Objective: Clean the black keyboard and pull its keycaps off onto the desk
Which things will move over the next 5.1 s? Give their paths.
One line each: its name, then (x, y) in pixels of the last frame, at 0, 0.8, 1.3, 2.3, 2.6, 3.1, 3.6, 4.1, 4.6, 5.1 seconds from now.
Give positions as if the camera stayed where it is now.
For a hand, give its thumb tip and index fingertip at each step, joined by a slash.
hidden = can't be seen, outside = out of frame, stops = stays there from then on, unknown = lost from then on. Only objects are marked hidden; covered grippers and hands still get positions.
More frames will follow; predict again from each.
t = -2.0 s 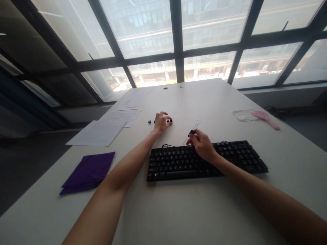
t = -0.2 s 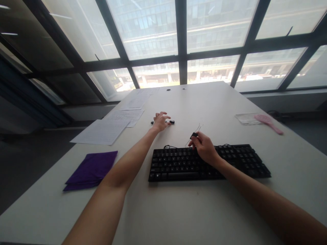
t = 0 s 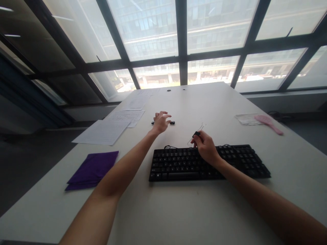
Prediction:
wire keycap puller with black grip: (197, 134) (192, 137) (189, 144) (198, 136) (197, 136) (198, 136) stops
black keycap: hidden hidden hidden (192, 147) (190, 146) (192, 146) (177, 134) (178, 124) stops
left hand: (170, 122)/(172, 118) (185, 148)/(194, 146) (186, 148)/(191, 151) (194, 148)/(195, 145) (192, 147)/(194, 143) (191, 148)/(196, 145) (179, 134)/(179, 132) (178, 125)/(179, 125) (176, 123)/(177, 122) (176, 123)/(176, 120)
right hand: (193, 135)/(194, 140) (191, 139)/(192, 143) (191, 146)/(191, 149) (195, 140)/(195, 143) (195, 139)/(195, 142) (195, 137)/(195, 139) stops

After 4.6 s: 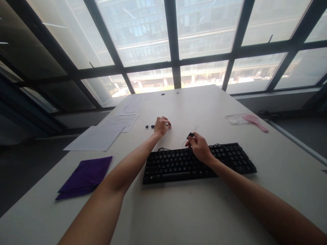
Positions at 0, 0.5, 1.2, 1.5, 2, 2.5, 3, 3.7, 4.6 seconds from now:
wire keycap puller with black grip: (191, 135) (190, 135) (191, 135) (188, 136) (187, 136) (187, 136) (189, 136) (181, 146) (188, 138)
left hand: (170, 126)/(171, 125) (169, 126)/(170, 123) (180, 149)/(185, 146) (175, 147)/(177, 144) (174, 133)/(171, 129) (176, 132)/(171, 129) (176, 139)/(179, 137) (177, 149)/(182, 151) (183, 151)/(185, 146)
right hand: (188, 137)/(188, 140) (188, 137)/(189, 141) (188, 136)/(189, 140) (185, 135)/(186, 140) (184, 136)/(185, 141) (184, 137)/(185, 141) (187, 137)/(187, 141) (182, 148)/(182, 151) (186, 141)/(186, 144)

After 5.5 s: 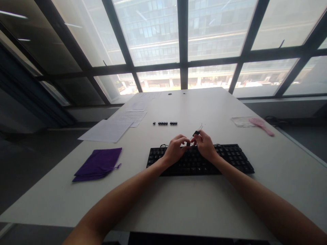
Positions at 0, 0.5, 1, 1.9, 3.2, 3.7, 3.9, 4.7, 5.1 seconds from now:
black keyboard: (198, 160) (198, 160) (198, 160) (198, 160) (193, 162) (190, 161) stops
wire keycap puller with black grip: (196, 133) (196, 133) (196, 133) (196, 133) (197, 132) (191, 137) (188, 141) (195, 135) (194, 135)
black keycap: (189, 144) (181, 137) (182, 132) (179, 123) stops
left hand: (189, 146)/(190, 143) (183, 139)/(183, 136) (181, 133)/(183, 132) (178, 124)/(179, 123) (182, 142)/(187, 142) (186, 144)/(190, 147) (185, 145)/(188, 147) (191, 147)/(193, 142) (188, 146)/(189, 141)
right hand: (194, 134)/(194, 137) (194, 134)/(194, 137) (194, 135)/(194, 137) (194, 134)/(193, 138) (194, 132)/(194, 136) (189, 140)/(190, 144) (188, 143)/(189, 147) (193, 136)/(194, 140) (192, 137)/(192, 138)

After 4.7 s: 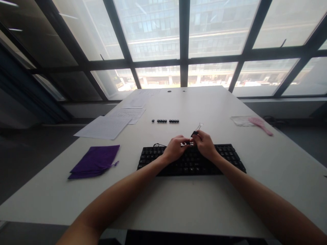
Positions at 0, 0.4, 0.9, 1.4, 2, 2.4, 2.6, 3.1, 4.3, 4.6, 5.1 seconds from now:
wire keycap puller with black grip: (195, 133) (194, 134) (194, 133) (195, 133) (195, 133) (195, 133) (195, 133) (195, 133) (200, 130) (195, 133) (190, 140)
black keycap: (188, 144) (187, 142) (188, 141) (189, 142) (181, 134) (182, 125) (183, 123) stops
left hand: (190, 146)/(193, 140) (187, 144)/(188, 139) (188, 143)/(189, 135) (189, 143)/(193, 141) (182, 137)/(184, 134) (183, 126)/(184, 125) (183, 123)/(184, 122) (183, 121)/(183, 121) (185, 124)/(188, 125) (186, 142)/(192, 142) (186, 146)/(190, 147)
right hand: (193, 134)/(193, 138) (192, 135)/(191, 136) (192, 135)/(192, 137) (193, 135)/(193, 138) (194, 133)/(194, 137) (193, 134)/(193, 137) (193, 134)/(193, 137) (193, 134)/(193, 137) (197, 130)/(197, 134) (195, 134)/(195, 139) (191, 142)/(192, 145)

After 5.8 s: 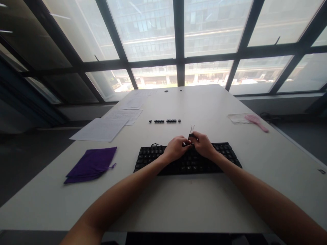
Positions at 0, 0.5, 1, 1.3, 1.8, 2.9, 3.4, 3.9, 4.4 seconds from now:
wire keycap puller with black grip: (191, 136) (194, 132) stops
black keycap: (189, 144) (189, 142) (188, 141) (189, 141) (189, 141) (184, 121) stops
left hand: (192, 146)/(191, 145) (192, 146)/(192, 140) (188, 144)/(190, 139) (188, 144)/(193, 140) (189, 143)/(193, 140) (184, 122)/(184, 122) (182, 121)/(182, 120) (179, 121)/(179, 119) (179, 121)/(179, 120)

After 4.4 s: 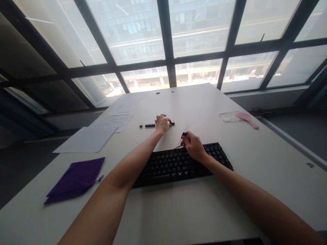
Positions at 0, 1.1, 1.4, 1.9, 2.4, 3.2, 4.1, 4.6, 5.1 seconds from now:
wire keycap puller with black grip: (184, 135) (182, 139) (181, 143) (187, 140) (191, 135) stops
black keycap: hidden hidden hidden (183, 148) (184, 146) (183, 145) (176, 137) (178, 127) (176, 122)
left hand: (171, 125)/(171, 123) (179, 147)/(184, 149) (179, 148)/(183, 149) (185, 150)/(186, 149) (186, 148)/(187, 144) (183, 148)/(186, 141) (178, 140)/(179, 137) (178, 128)/(180, 127) (176, 123)/(178, 123)
right hand: (182, 136)/(183, 140) (181, 141)/(184, 145) (182, 145)/(184, 149) (186, 142)/(186, 146) (189, 136)/(189, 141) stops

